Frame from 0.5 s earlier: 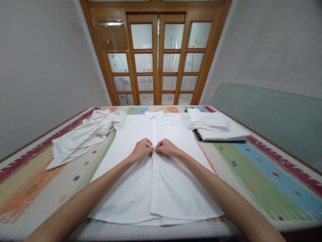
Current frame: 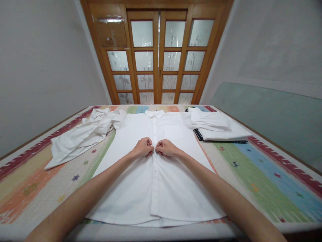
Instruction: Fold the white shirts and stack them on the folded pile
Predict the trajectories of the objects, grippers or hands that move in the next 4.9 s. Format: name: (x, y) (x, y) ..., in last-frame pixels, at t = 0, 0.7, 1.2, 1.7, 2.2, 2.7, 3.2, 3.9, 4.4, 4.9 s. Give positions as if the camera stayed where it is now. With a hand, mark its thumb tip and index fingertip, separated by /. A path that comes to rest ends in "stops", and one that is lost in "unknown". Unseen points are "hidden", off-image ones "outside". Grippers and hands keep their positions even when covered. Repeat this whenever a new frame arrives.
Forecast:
left hand: (152, 150)/(152, 145) (150, 149)/(152, 146) (137, 155)/(137, 144) (139, 162)/(147, 167) (152, 175)/(157, 176) (153, 176)/(154, 176) (152, 176)/(155, 178) (158, 174)/(153, 183) (153, 176)/(152, 181) (152, 177)/(152, 182)
right hand: (157, 150)/(157, 152) (154, 159)/(156, 152) (158, 193)/(156, 161) (150, 178)/(159, 178) (163, 177)/(160, 178) (163, 178)/(160, 179) (161, 177)/(158, 180) (163, 177)/(156, 180) (162, 181)/(157, 179) (157, 178)/(157, 179)

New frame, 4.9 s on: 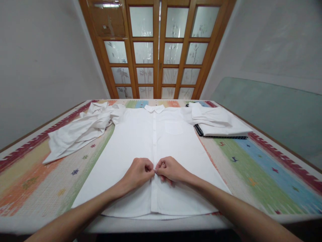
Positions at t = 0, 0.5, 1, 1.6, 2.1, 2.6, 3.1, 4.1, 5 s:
left hand: (152, 172)/(152, 176) (153, 169)/(152, 174) (149, 171)/(149, 173) (151, 170)/(152, 175) (156, 173)/(152, 175) (152, 175)/(153, 175) (152, 173)/(154, 174) (152, 173)/(152, 174) (148, 164)/(148, 166)

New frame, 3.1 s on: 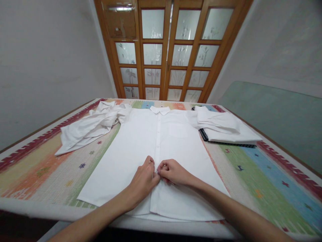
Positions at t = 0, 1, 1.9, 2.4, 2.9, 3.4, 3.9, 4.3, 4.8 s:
left hand: (154, 173)/(155, 175) (154, 174)/(154, 174) (151, 164)/(150, 166) (158, 154)/(160, 148) (157, 152)/(161, 143) stops
right hand: (162, 174)/(158, 175) (161, 175)/(158, 173) (157, 174)/(159, 179) (156, 180)/(156, 177) (160, 138)/(158, 136) (160, 133)/(162, 126) (163, 129)/(166, 124) (187, 126)/(190, 118) (201, 123)/(202, 118)

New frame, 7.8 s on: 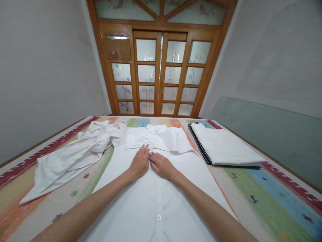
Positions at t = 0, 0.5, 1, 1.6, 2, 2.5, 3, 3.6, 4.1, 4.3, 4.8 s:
left hand: (146, 158)/(150, 150) (145, 148)/(144, 143) (145, 147)/(141, 142) (140, 146)/(142, 141) (136, 145)/(139, 144) (136, 142)/(140, 140) (135, 143)/(137, 145) (141, 145)/(141, 141) (140, 145)/(139, 140) stops
right hand: (151, 163)/(146, 159) (154, 161)/(152, 162) (156, 159)/(154, 159) (171, 152)/(175, 139) (178, 153)/(177, 142) (178, 153)/(174, 143) (187, 148)/(183, 144) (179, 144)/(174, 142) (176, 137)/(172, 135) (175, 134)/(174, 134) (179, 133)/(177, 134)

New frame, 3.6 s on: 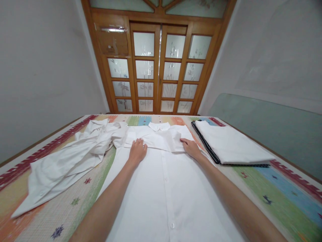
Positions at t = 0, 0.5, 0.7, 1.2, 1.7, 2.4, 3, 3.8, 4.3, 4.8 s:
right hand: (184, 143)/(179, 141) (180, 135)/(176, 133) (179, 132)/(177, 133) (183, 132)/(181, 133) (189, 124)/(190, 128) (183, 147)/(186, 135) (180, 144)/(180, 140) (194, 147)/(188, 140) (193, 145)/(187, 141) (198, 144)/(196, 144)

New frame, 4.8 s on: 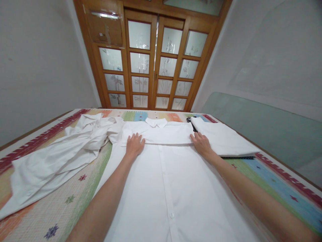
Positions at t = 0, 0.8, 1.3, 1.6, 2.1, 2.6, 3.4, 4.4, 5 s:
right hand: (194, 139)/(192, 139) (196, 139)/(193, 137) (198, 146)/(197, 146) (199, 145)/(198, 144) (196, 138)/(194, 138) (182, 136)/(187, 134) (188, 125)/(191, 123) (189, 127)/(189, 123) (187, 126)/(185, 128)

